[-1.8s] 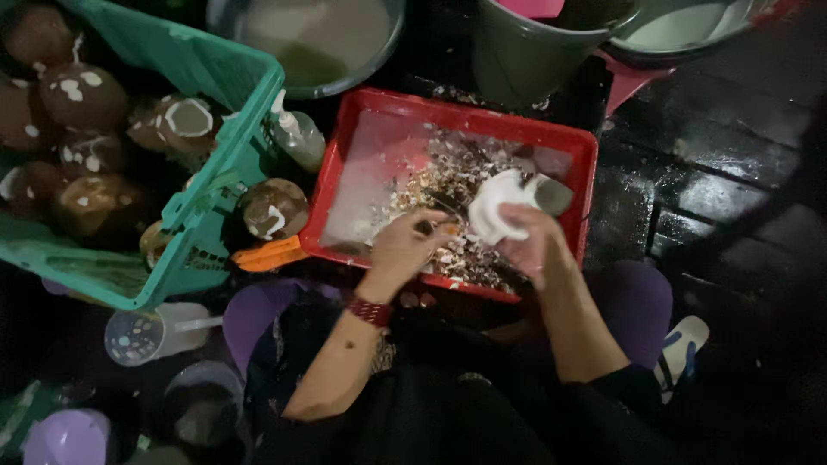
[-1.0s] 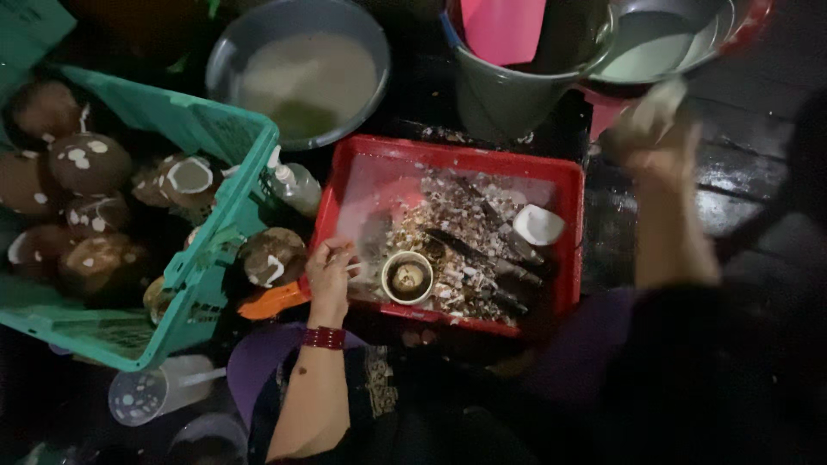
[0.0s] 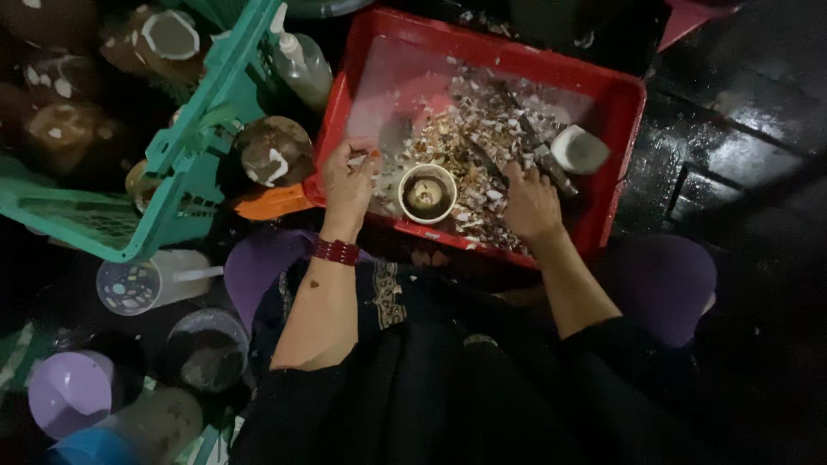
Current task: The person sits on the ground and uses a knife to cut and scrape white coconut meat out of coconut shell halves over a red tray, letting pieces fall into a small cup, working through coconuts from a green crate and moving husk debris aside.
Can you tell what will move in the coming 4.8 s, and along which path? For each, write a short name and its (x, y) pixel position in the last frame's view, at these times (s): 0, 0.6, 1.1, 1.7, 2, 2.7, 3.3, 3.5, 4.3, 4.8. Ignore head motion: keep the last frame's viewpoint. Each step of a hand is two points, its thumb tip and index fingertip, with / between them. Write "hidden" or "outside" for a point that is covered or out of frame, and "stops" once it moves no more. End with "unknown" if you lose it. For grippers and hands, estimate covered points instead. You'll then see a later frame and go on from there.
dark-bladed knife: (491, 165) (518, 148) (505, 154) (504, 155) (499, 155) (505, 160) (506, 164) (507, 160) hidden hidden
tan whole coconut: (68, 134) (68, 134) (100, 132) (129, 130) (124, 88) (112, 132) stops
dark coconut with an open end: (168, 43) (168, 43) (168, 43) (168, 43) (168, 43) (168, 43) (191, 72) (188, 72) (171, 71) (171, 71)
left hand: (376, 157)/(375, 146) (395, 142)/(389, 128) unknown
right hand: (517, 198)/(513, 169) (518, 181)/(525, 146) (514, 185)/(533, 140) (510, 187)/(524, 145) (497, 183)/(520, 143) (513, 192)/(526, 149) (511, 195)/(525, 155) (522, 177)/(531, 147) outside outside

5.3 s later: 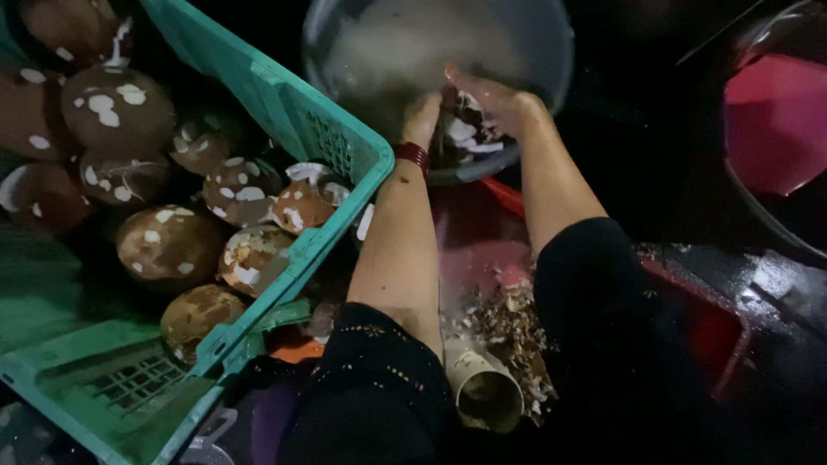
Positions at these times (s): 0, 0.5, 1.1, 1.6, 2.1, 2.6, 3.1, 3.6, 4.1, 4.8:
small cream cup: (487, 394) (487, 394) (487, 394) (487, 394) (487, 394) (487, 394) (487, 394) (458, 361) (435, 349) (446, 364)
large handful of coconut pieces: (465, 127) (466, 125) (587, 373) (563, 389) stops
small handful of coconut pieces: hidden hidden hidden hidden hidden (462, 107) (586, 324) (567, 334) stops
left hand: (446, 69)/(452, 82) (440, 51)/(447, 64) (570, 278)/(552, 256) (455, 95)/(435, 68) (429, 107)/(419, 97) (438, 112)/(431, 115) (529, 300)/(564, 274) (436, 345)/(445, 260) (460, 292)/(466, 280) (510, 326)/(509, 307)
right hand: (432, 69)/(450, 73) (443, 53)/(454, 63) (594, 310)/(572, 258) (578, 377)/(581, 335) (615, 391)/(596, 357) (580, 379)/(582, 347) (570, 358)/(564, 341) (578, 344)/(589, 308) (587, 342)/(607, 304) (594, 338)/(608, 304)

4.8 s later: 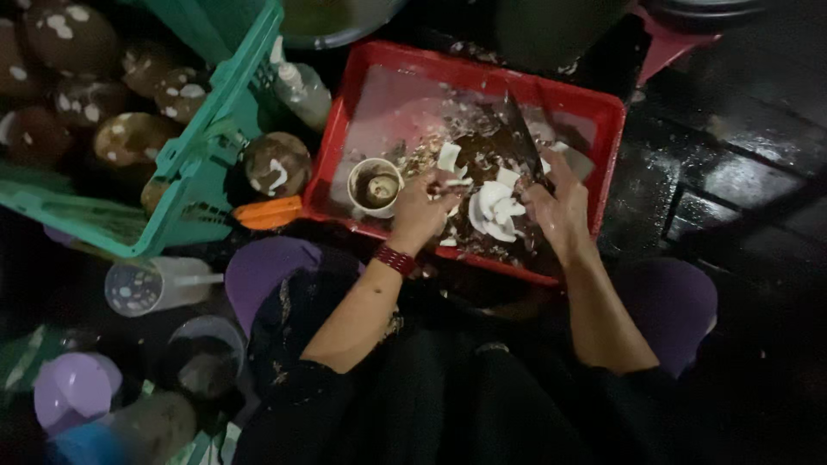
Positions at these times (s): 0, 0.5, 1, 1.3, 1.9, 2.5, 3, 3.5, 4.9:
dark-bladed knife: (523, 142) (516, 139) (447, 189) (453, 190) (452, 183) (449, 190) (461, 191) (700, 127) hidden
metal basin with red-marked rim: hidden hidden hidden hidden hidden hidden hidden outside (805, 121)
small coconut meat chunk: (451, 185) (434, 183) (427, 191) (435, 197) (436, 205) (435, 204) (452, 203) hidden hidden
brown-skinned coconut meat chunk: hidden hidden hidden hidden hidden hidden hidden (430, 192) (527, 164)
left hand: (454, 197)/(449, 179) (443, 191)/(437, 162) (434, 197)/(440, 163) (435, 196)/(443, 169) (442, 198)/(448, 182) (441, 202)/(443, 192) (447, 211)/(452, 197) (421, 194)/(427, 179) (513, 177)/(519, 147)
right hand: (525, 185)/(534, 157) (506, 181)/(523, 143) (455, 209)/(465, 152) (451, 208)/(465, 162) (451, 203)/(462, 171) (450, 206)/(456, 183) (464, 200)/(470, 193) (768, 45)/(737, 54) outside

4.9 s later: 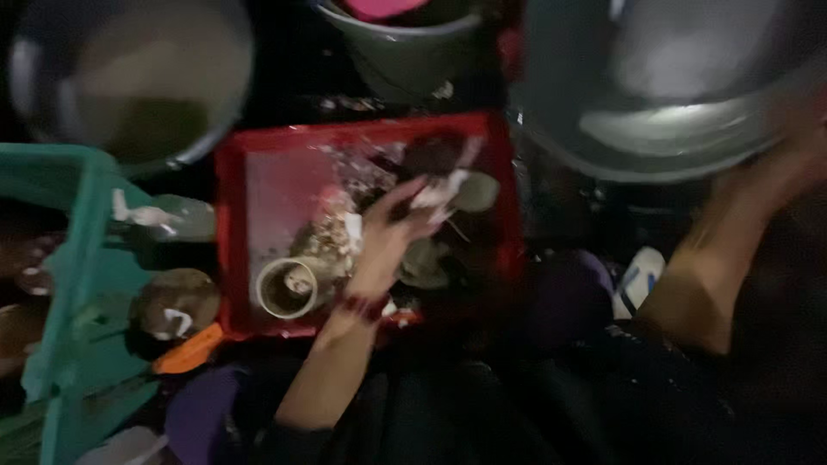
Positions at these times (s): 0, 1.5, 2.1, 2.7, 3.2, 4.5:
dark-bladed knife: hidden (469, 231) (401, 230) (388, 253) (395, 251) (385, 257)
metal basin with red-marked rim: (665, 84) (586, 186) stops
brown-skinned coconut meat chunk: (437, 194) (398, 223) (372, 253) (377, 264) (376, 264) (374, 272)
left hand: (427, 213)/(424, 178) (402, 232)/(413, 203) (388, 263)/(378, 227) (383, 261)/(379, 229) (374, 268)/(372, 237) (378, 283)/(382, 242)
right hand: (761, 100)/(794, 77) (493, 232)/(490, 211) (414, 247)/(412, 194) (398, 270)/(396, 209) (397, 269)/(398, 219) (397, 272)/(400, 228)

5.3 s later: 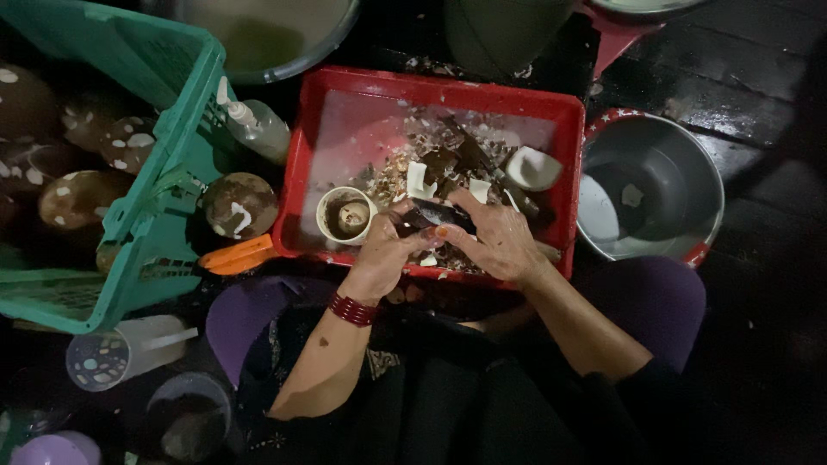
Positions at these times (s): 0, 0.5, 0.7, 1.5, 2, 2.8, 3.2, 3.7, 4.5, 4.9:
dark-bladed knife: (442, 214) (437, 206) (439, 205) (432, 198) (436, 197) (435, 213) (437, 214) (436, 205) (433, 202) (449, 190)
brown-skinned coconut meat chunk: (421, 230) (415, 218) (419, 222) (407, 208) (417, 214) (414, 221) (413, 220) (419, 221) (416, 218) (436, 219)
left hand: (438, 232)/(438, 212) (429, 218)/(429, 188) (429, 220)/(428, 191) (416, 200)/(406, 170) (430, 209)/(411, 177) (431, 229)/(430, 180) (435, 226)/(435, 176) (434, 235)/(436, 187) (437, 225)/(428, 184) (447, 229)/(443, 195)
right hand: (443, 230)/(453, 207) (451, 218)/(451, 168) (449, 219)/(454, 184) (447, 213)/(450, 173) (443, 212)/(451, 191) (430, 230)/(455, 154) (427, 229)/(452, 152) (433, 216)/(447, 177) (422, 213)/(441, 174) (441, 190)/(455, 175)

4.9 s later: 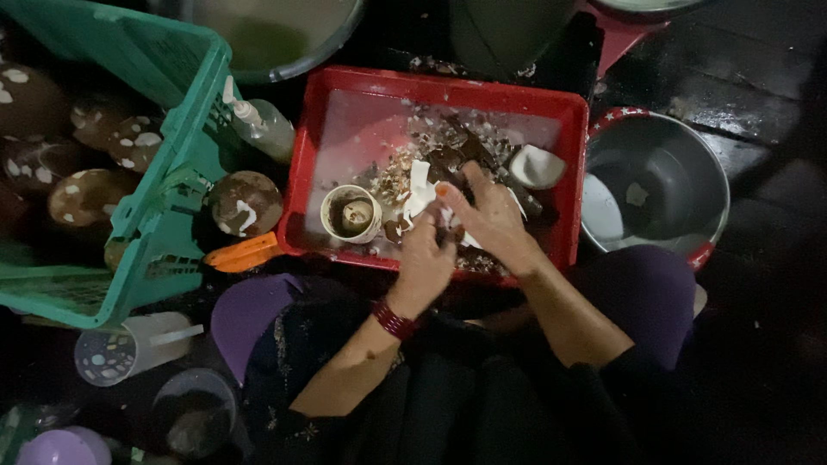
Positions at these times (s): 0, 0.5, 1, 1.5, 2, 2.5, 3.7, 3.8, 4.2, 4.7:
dark-bladed knife: (452, 189) (439, 194) (445, 191) (452, 187) (446, 192) (435, 202) (502, 246) (463, 193) (447, 195) (453, 195)
brown-skinned coconut meat chunk: (439, 217) (422, 210) stops
left hand: (450, 227)/(446, 194) (438, 216)/(438, 188) (443, 231)/(442, 207) (435, 221)/(437, 194) (439, 224)/(439, 205) (435, 220)/(432, 211) (434, 221)/(433, 194) (430, 215)/(430, 187) (427, 215)/(424, 194) (433, 220)/(433, 194)
right hand: (444, 188)/(458, 174) (434, 207)/(448, 165) (433, 203)/(450, 182) (449, 198)/(452, 160) (438, 202)/(451, 187) (433, 217)/(451, 194) (458, 180)/(458, 179) (454, 196)/(455, 165) (444, 205)/(456, 176) (445, 202)/(457, 185)

